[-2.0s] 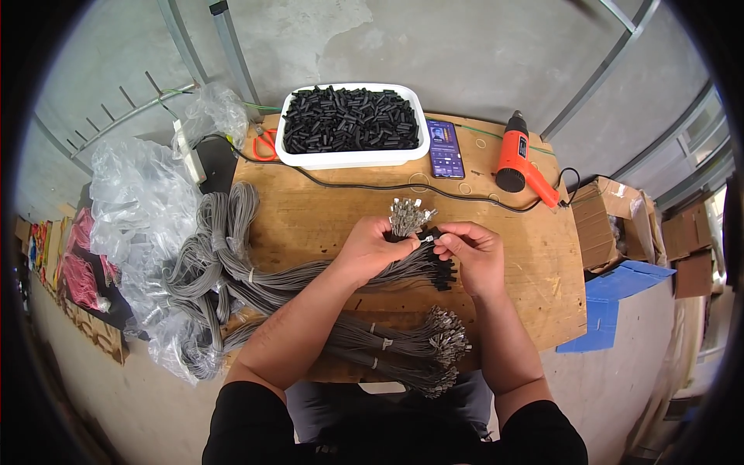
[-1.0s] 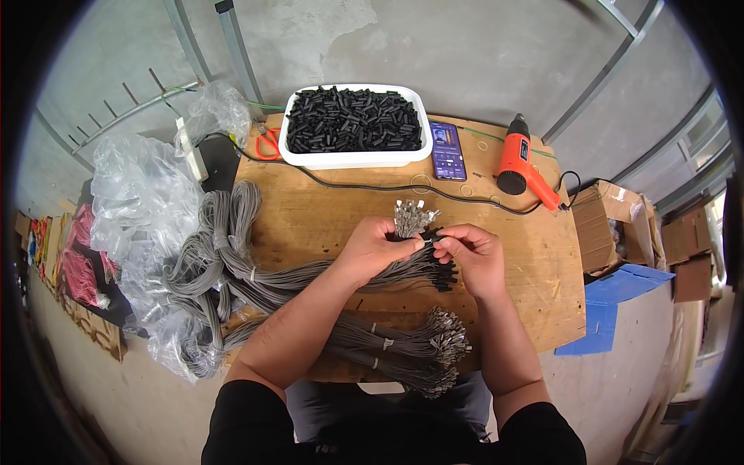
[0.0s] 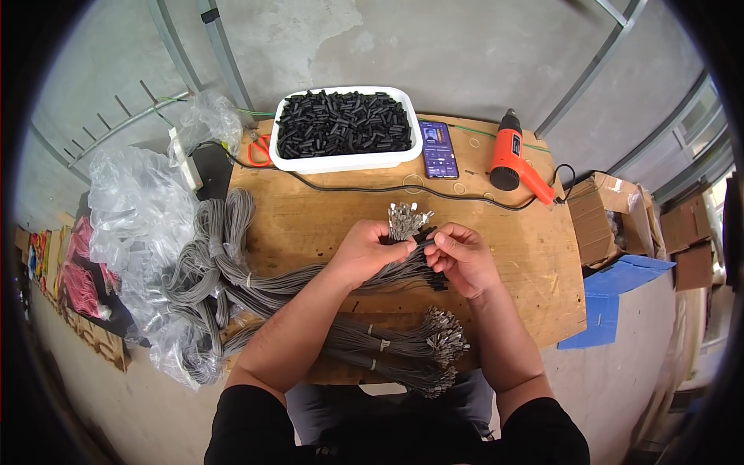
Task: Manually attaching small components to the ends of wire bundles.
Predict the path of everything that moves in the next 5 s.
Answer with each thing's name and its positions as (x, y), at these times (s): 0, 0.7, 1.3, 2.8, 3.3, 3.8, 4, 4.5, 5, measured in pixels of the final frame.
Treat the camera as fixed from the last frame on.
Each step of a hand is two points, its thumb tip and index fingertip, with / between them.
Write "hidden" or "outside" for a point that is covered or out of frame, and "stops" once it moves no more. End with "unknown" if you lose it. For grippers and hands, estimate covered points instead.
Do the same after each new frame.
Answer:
grey wire bundle with metal terminals: (401, 229) (394, 223) (391, 220) (395, 212) (398, 213) (405, 205) (400, 204) (402, 205) (408, 203)
handful of black sleeves: hidden hidden hidden hidden hidden hidden hidden (371, 94) (409, 101)
left hand: (412, 244)/(408, 251) (405, 235)/(406, 232) (403, 235)/(403, 225) (405, 226)/(407, 224) (407, 227)/(411, 222) (415, 223)/(417, 217) (415, 222)/(415, 220) (415, 222)/(417, 215) (421, 225)/(418, 220)
right hand: (442, 233)/(433, 236) (432, 237)/(428, 222) (422, 256)/(422, 249) (411, 204)/(414, 179) (368, 112)/(376, 92) (359, 113)/(362, 102) (355, 107)/(361, 103) (373, 85)/(370, 88) (403, 85)/(397, 86)

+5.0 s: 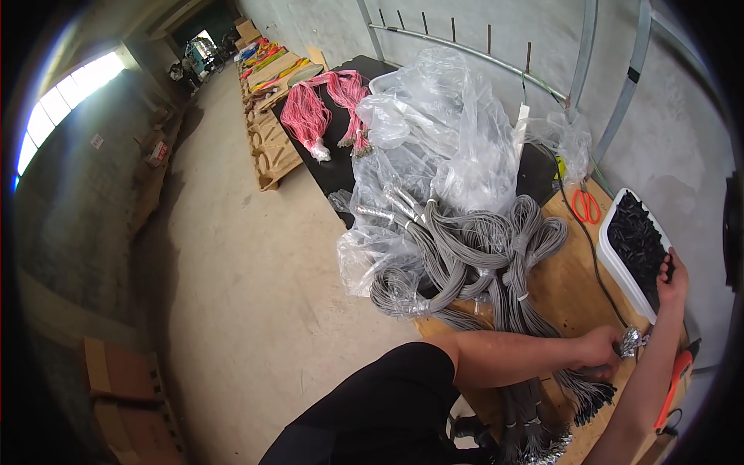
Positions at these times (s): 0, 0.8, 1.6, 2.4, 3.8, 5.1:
handful of black sleeves: (668, 267) (686, 314) (627, 384) (619, 397) (625, 389) (619, 394)
right hand: (675, 252)/(671, 247) (693, 295)/(692, 283) (622, 371)/(620, 369) (630, 378)/(623, 374) (621, 376)/(626, 370) (632, 378)/(627, 373)

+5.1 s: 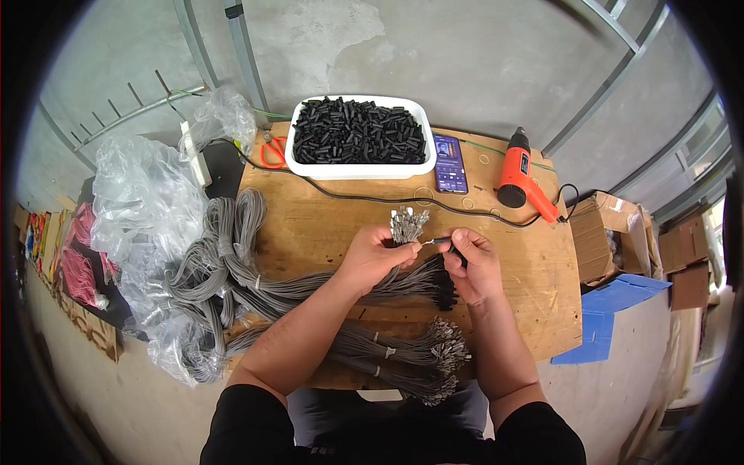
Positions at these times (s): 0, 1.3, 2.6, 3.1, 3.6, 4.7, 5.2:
handful of black sleeves: (459, 256) (470, 252) (461, 258) (461, 250) (464, 249) (465, 249) (473, 248)
small black sleeve: hidden (461, 238) (447, 241) (434, 245) (437, 245) (435, 247) (444, 247)
right hand: (457, 232)/(447, 234) (467, 227)/(456, 227) (453, 234)/(446, 227) (437, 249)/(437, 239) (442, 249)/(443, 238) (441, 247)/(441, 236) (454, 243)/(453, 238)

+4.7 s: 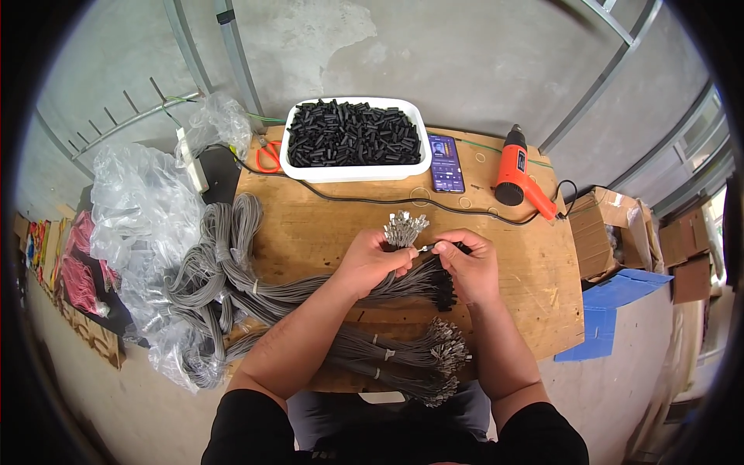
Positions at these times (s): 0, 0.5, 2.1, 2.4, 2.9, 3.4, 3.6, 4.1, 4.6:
grey wire bundle with metal terminals: (400, 237) (411, 234) (411, 231) (413, 231) (414, 229) (411, 225) (421, 228) stops
handful of black sleeves: (462, 248) (469, 247) (461, 257) (461, 256) (462, 254) (477, 244) (477, 249) (465, 255) (465, 256)
small black sleeve: (431, 246) (440, 247) (443, 241) (444, 240) (445, 240) hidden hidden hidden hidden
left hand: (415, 252)/(412, 254) (426, 250)/(424, 252) (423, 250)/(417, 256) (421, 250)/(416, 256) (423, 250)/(418, 255) (419, 243)/(415, 248) (429, 248)/(428, 247) (419, 244)/(421, 233) (420, 243)/(421, 250)
right hand: (437, 247)/(437, 235) (450, 243)/(449, 237) (454, 232)/(447, 231) (457, 230)/(447, 230) (458, 229)/(449, 230) (475, 219)/(464, 214) (473, 224)/(464, 220) (458, 231)/(448, 221) (457, 235)/(445, 222)

